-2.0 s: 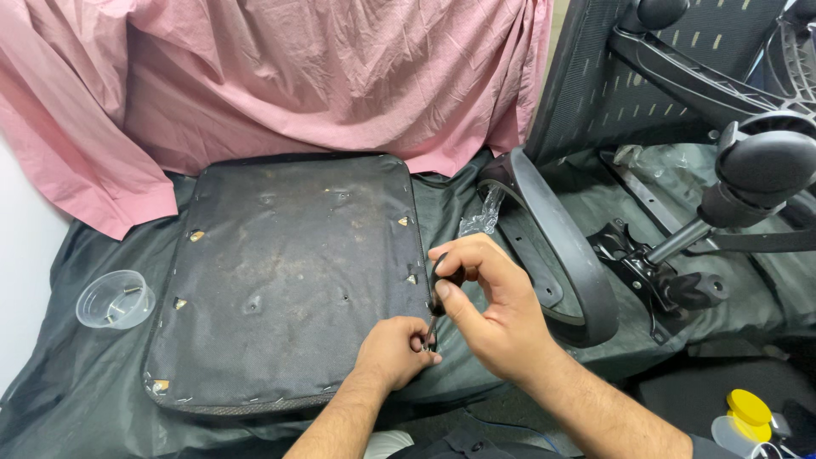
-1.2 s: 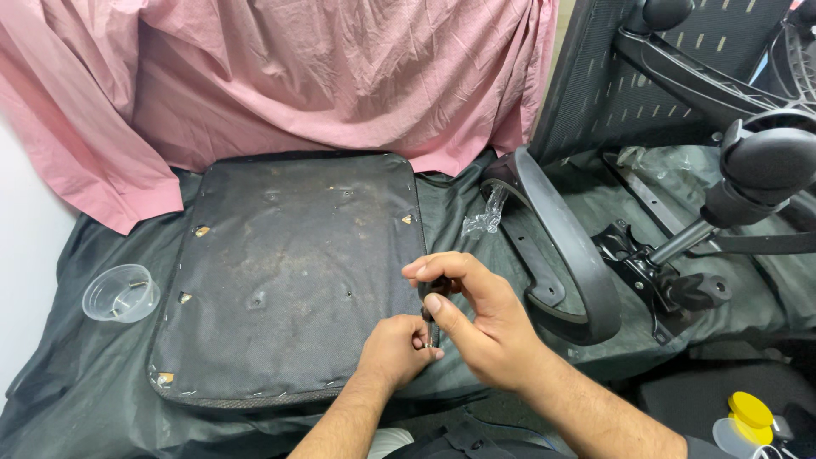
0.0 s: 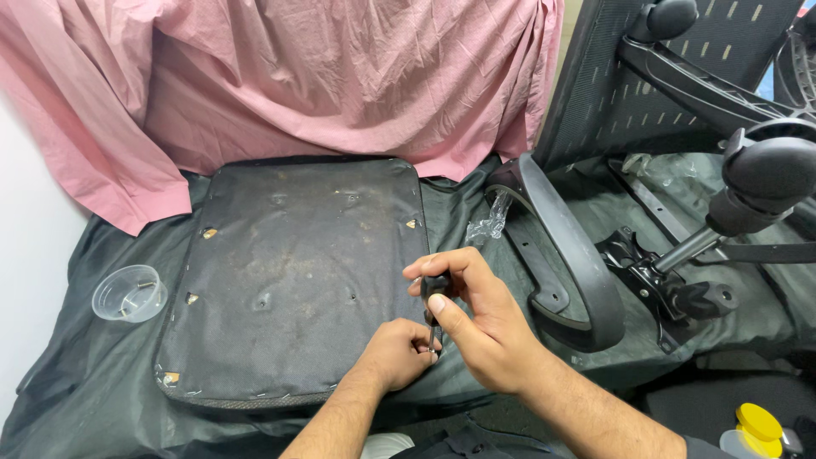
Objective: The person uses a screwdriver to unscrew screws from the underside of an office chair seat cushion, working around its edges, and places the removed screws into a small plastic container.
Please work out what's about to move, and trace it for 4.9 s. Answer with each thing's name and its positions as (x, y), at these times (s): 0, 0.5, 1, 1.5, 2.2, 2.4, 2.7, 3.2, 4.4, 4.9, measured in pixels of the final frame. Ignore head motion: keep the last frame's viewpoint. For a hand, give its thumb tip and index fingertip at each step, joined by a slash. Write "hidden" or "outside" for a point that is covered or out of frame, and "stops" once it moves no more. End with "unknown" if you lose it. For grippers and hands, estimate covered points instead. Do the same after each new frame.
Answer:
black-handled screwdriver: (432, 307) (443, 305) (436, 308) (437, 304) (427, 309) (427, 312) (428, 313) (437, 306) (432, 314) (453, 321)
right hand: (436, 303)/(426, 273) (432, 298)/(431, 277) (437, 296)/(427, 268) (418, 307)/(428, 276) (415, 312)/(416, 283) (428, 304)/(420, 283) (438, 296)/(416, 278) (429, 294)/(435, 267) (432, 307)/(435, 279) (460, 313)/(451, 287)

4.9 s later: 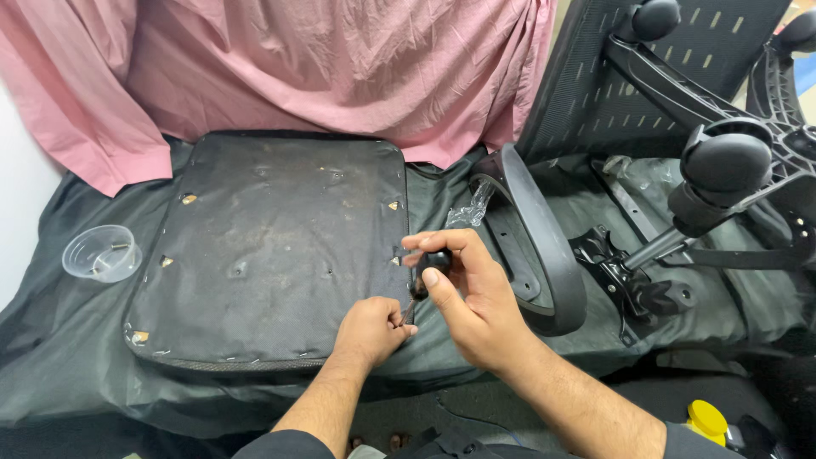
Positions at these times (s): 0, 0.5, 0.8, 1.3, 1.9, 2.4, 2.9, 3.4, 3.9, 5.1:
black-handled screwdriver: (422, 283) (415, 285) (406, 281) (394, 280) (413, 280) (412, 273) (400, 275) (408, 261) (463, 301) (442, 354)
left hand: (415, 332)/(391, 329) (404, 341)/(404, 332) (406, 333)/(396, 327) (405, 335)/(409, 325) (410, 335)/(394, 329) (408, 333)/(406, 329) (414, 338)/(392, 327) (407, 337)/(394, 329) (415, 332)/(390, 325) (392, 334)/(387, 326)
right hand: (429, 275)/(423, 251) (408, 278)/(420, 258) (401, 265)/(409, 256) (396, 265)/(392, 246) (409, 263)/(421, 256) (417, 266)/(420, 234) (409, 268)/(405, 240) (432, 240)/(431, 216) (446, 259)/(444, 244) (388, 329)/(399, 325)

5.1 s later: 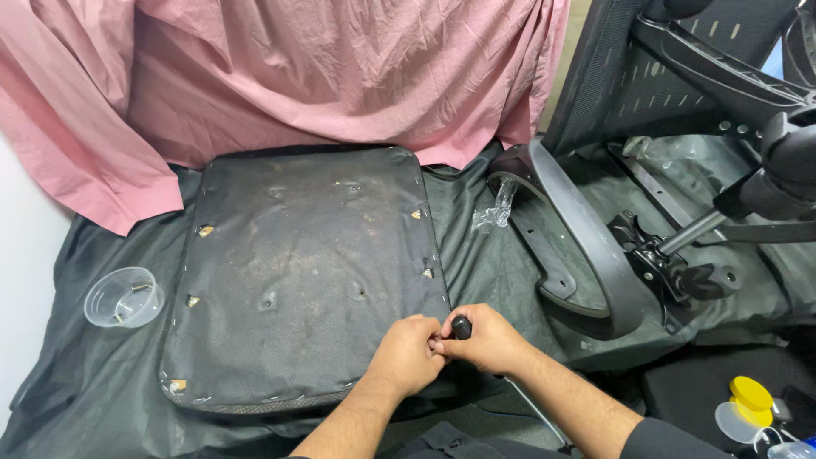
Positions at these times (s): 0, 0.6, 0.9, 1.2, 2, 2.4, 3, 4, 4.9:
black-handled screwdriver: (495, 367) (470, 354) (504, 366) (502, 381) (479, 353) (496, 366) (480, 354) stops
right hand: (437, 348)/(446, 341) (450, 346)/(446, 335) (460, 344)/(459, 331) (455, 365)/(440, 345) (446, 349)/(450, 341) (447, 352)/(448, 326) (447, 353)/(445, 326) (450, 349)/(448, 320) (451, 346)/(449, 315)

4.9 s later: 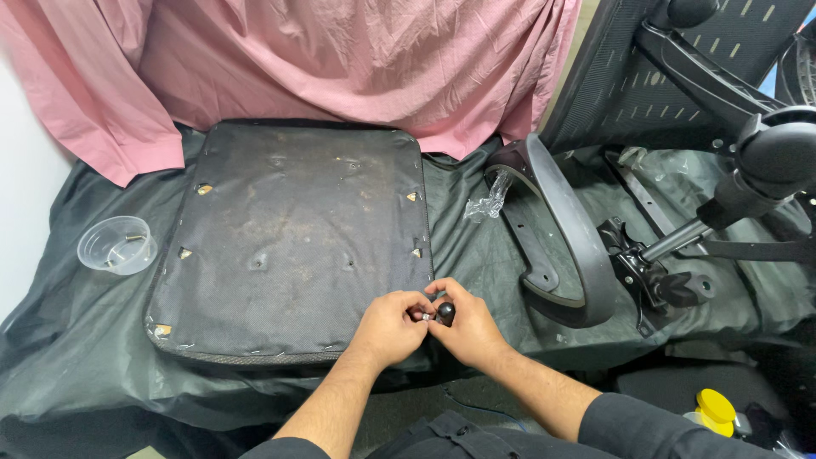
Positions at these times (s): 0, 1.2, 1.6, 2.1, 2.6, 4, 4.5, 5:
black-handled screwdriver: (458, 328) (458, 331) (457, 331) (456, 331) (454, 334) (448, 348) (347, 341) (200, 320)
small metal screw: (426, 316) (425, 318) (425, 316) (428, 317) (424, 313) (410, 309) (307, 296) (147, 275)
left hand: (424, 322)/(429, 313) (430, 320)/(415, 317) (428, 324)/(428, 314) (430, 321)/(417, 316) (429, 315)/(408, 318) (411, 301)/(411, 317) (303, 296)/(309, 293) (136, 269)/(152, 272)
right hand: (430, 322)/(431, 292) (429, 323)/(429, 296) (429, 322)/(427, 297) (431, 323)/(426, 297) (424, 322)/(424, 308) (410, 318)/(413, 311) (308, 310)/(316, 306) (134, 295)/(132, 283)

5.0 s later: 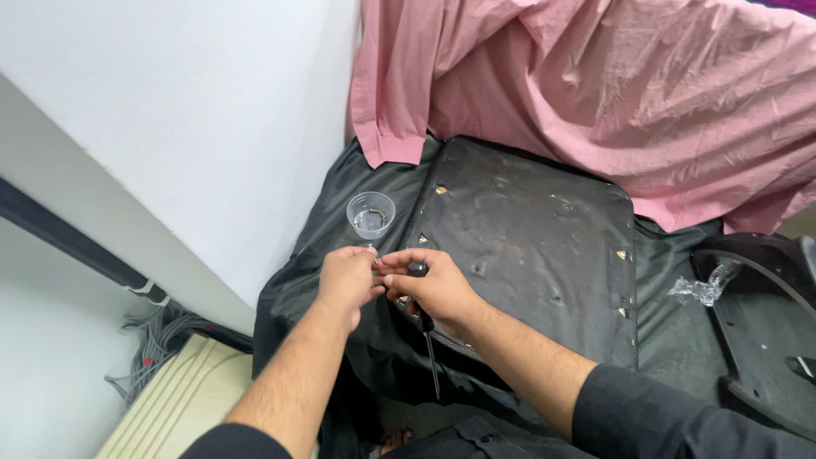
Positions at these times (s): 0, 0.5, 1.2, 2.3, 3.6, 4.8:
black-handled screwdriver: (425, 319) (422, 298) (493, 286) (710, 298) (698, 288) (679, 286)
small metal screw: (375, 259) (351, 218) hidden hidden hidden hidden
small metal screw: (622, 311) (622, 311) (622, 311) (605, 321) (604, 317) (597, 319)
left hand: (371, 251)/(378, 258) (346, 214)/(346, 209) (398, 258)/(397, 255) (474, 307)/(425, 270) stops
right hand: (386, 279)/(379, 266) (391, 255)/(393, 252) (494, 221)/(498, 229) (778, 261)/(749, 280) (757, 243)/(740, 248) (728, 235)/(709, 250)

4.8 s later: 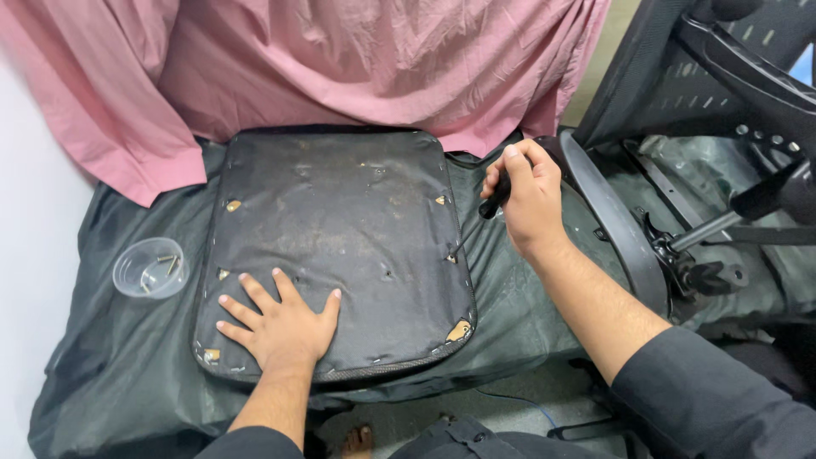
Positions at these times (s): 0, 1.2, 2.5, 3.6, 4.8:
black-handled screwdriver: (490, 208) (487, 208) (488, 212) (499, 216) (475, 217)
left hand: (334, 296)/(271, 273) (320, 304)/(272, 277) stops
right hand: (509, 147)/(502, 166) (504, 139)/(496, 171) (507, 155)/(492, 179) (533, 155)/(524, 176) (485, 181)/(489, 166)

